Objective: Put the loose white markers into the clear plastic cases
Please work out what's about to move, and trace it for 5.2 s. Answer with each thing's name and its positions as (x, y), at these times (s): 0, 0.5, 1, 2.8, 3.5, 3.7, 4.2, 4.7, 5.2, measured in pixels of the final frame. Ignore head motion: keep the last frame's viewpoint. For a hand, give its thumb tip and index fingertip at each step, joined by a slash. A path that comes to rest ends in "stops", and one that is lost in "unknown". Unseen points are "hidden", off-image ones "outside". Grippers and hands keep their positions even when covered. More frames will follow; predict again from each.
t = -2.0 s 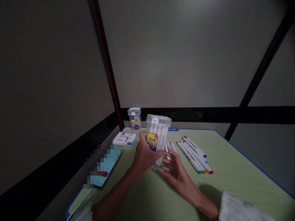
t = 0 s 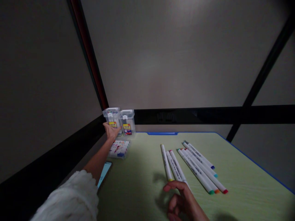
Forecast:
clear plastic case with hinged lid: (128, 123) (128, 123) (128, 123) (133, 122) (150, 151) (153, 160) (160, 173) (164, 173) (171, 159)

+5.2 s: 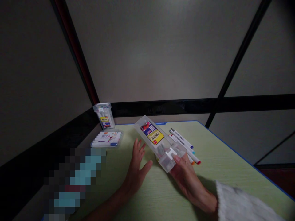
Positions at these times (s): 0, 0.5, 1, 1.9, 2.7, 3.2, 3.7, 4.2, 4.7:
clear plastic case with hinged lid: (158, 141) (150, 149) (145, 150) (143, 152) (143, 150) (142, 149) (142, 150) stops
left hand: (150, 159)/(138, 139) (143, 151)/(132, 137) (139, 145)/(128, 139) unknown
right hand: (175, 153)/(175, 140) (169, 168)/(166, 150) (155, 174)/(156, 154) (152, 177)/(152, 155) (154, 175)/(157, 153) (155, 176)/(157, 152) (155, 179)/(156, 153) (158, 177)/(153, 153) (159, 175)/(153, 156)

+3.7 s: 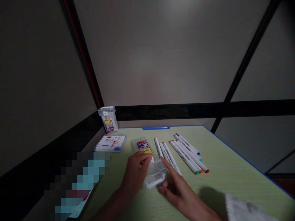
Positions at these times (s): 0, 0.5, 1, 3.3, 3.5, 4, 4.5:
clear plastic case with hinged lid: (147, 156) (148, 157) (147, 158) (146, 148) stops
left hand: (151, 157)/(156, 160) (150, 155)/(153, 157) (148, 155)/(151, 156) unknown
right hand: (161, 188)/(161, 160) (164, 186)/(159, 160) (165, 184)/(159, 163) (165, 182)/(160, 186) (164, 181)/(160, 185) (165, 182)/(160, 184) (167, 180)/(160, 179)

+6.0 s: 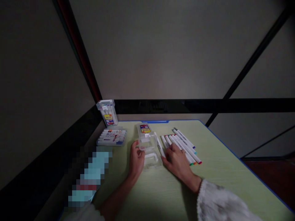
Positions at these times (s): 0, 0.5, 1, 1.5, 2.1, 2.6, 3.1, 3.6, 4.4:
white marker with yellow ends: (160, 146) (159, 146) (166, 139) (160, 141) (155, 150) (155, 152) (156, 152) stops
left hand: (143, 151)/(139, 142) (142, 151)/(138, 144) (140, 152)/(136, 145) (139, 148)/(132, 141) (140, 145)/(136, 140) (137, 144)/(137, 146) (137, 145)/(137, 151) (136, 144)/(137, 148) (137, 144)/(136, 151)
right hand: (164, 157)/(166, 158) (164, 156)/(165, 159) (171, 152)/(171, 157) (170, 153)/(170, 156) (168, 155)/(168, 157) (168, 156)/(169, 158) (170, 155)/(169, 156) (169, 158)/(171, 165) (170, 159)/(168, 160)

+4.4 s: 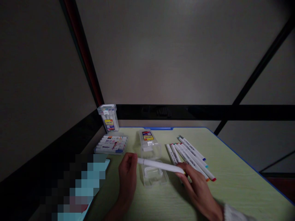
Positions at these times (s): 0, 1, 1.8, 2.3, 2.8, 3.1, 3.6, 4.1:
white marker with yellow ends: (161, 166) (167, 169) (173, 169) (163, 167) (156, 162) (155, 162) stops
left hand: (138, 153)/(136, 161) (143, 157)/(142, 165) (151, 169)/(152, 154) (151, 173)/(157, 159) (154, 176)/(162, 164) (159, 179)/(164, 169) (161, 180)/(162, 168) (159, 177)/(159, 167)
right hand: (178, 173)/(175, 174) (188, 178)/(182, 173) (187, 184)/(184, 178) (176, 182)/(172, 174) (170, 183)/(165, 171) (167, 182)/(164, 174) (167, 181)/(160, 171) (164, 181)/(157, 172)

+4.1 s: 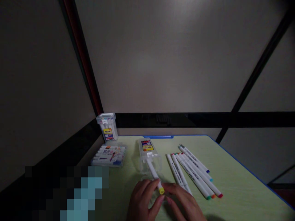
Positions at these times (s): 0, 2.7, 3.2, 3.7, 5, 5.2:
white marker with yellow ends: (155, 176) (144, 165) (145, 166) (147, 167) stops
left hand: (161, 195)/(161, 182) (145, 175)/(146, 167) (145, 177)/(147, 167) (148, 178)/(150, 168) (153, 194)/(162, 194) (154, 195)/(163, 195)

